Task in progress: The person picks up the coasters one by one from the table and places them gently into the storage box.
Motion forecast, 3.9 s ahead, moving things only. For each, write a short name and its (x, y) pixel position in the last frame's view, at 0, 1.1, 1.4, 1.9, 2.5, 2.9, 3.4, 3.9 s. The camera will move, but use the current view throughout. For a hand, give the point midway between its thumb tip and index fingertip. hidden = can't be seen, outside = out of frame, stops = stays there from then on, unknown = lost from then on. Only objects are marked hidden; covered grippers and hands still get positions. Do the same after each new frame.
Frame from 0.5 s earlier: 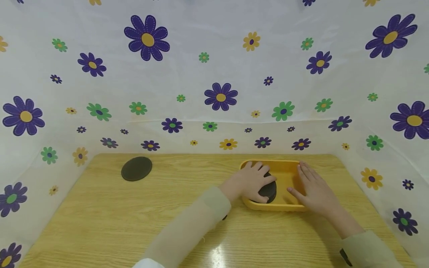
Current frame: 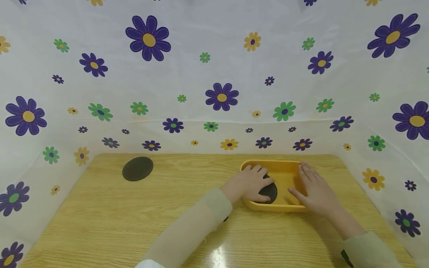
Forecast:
left hand: (271, 188) (245, 174) (224, 171) (201, 170) (178, 171) (167, 169) (154, 167) (150, 166)

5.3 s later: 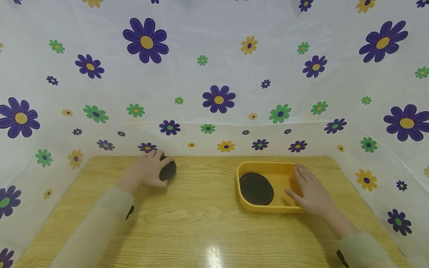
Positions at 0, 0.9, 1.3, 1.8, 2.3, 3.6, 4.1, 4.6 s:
round black coaster: (162, 169) (192, 165) (206, 167) (222, 170) (238, 175) (262, 183) (258, 185) (257, 189)
left hand: (173, 170) (201, 168) (215, 169) (230, 174) (245, 179) (269, 188) (267, 189) (266, 190)

